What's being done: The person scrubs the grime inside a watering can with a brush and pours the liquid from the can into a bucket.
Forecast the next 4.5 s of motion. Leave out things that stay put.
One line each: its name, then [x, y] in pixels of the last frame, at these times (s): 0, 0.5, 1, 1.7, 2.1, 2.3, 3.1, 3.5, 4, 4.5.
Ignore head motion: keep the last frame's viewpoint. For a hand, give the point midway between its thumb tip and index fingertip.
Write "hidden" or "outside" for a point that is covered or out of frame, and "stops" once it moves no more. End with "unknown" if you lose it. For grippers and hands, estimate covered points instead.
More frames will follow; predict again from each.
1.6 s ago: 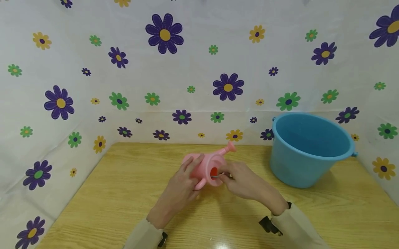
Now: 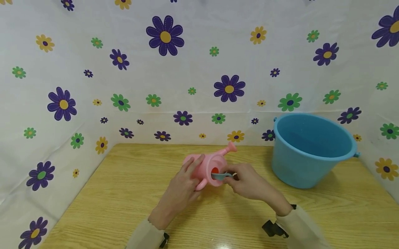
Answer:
right hand: [213, 176] [211, 174] [217, 173] [220, 173] [218, 175] [216, 176] [214, 172] [221, 171] [225, 172] [218, 169]

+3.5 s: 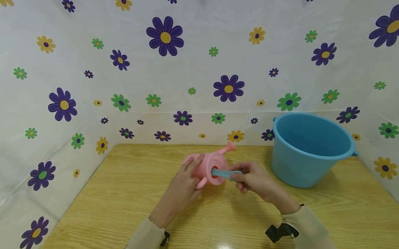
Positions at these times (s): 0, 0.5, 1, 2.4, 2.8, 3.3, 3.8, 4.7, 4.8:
right hand: [221, 171] [225, 171] [218, 168] [218, 166] [223, 167] [223, 168] [219, 167] [210, 166] [210, 167]

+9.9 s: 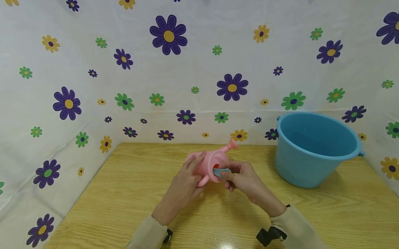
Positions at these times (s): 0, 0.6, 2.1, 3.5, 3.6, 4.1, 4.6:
right hand: [211, 169] [217, 168] [220, 166] [214, 168] [215, 168] [219, 168] [224, 169]

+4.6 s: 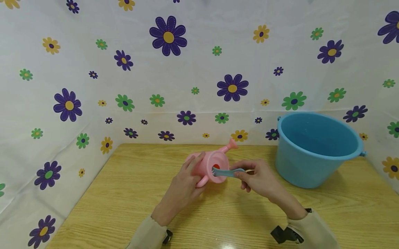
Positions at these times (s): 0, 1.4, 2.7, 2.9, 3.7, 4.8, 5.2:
small blue brush: [228, 173] [222, 172] [229, 173] [228, 173] [226, 175] [218, 174] [220, 174]
right hand: [224, 169] [212, 171] [223, 171] [223, 171] [217, 174] [213, 175] [216, 174]

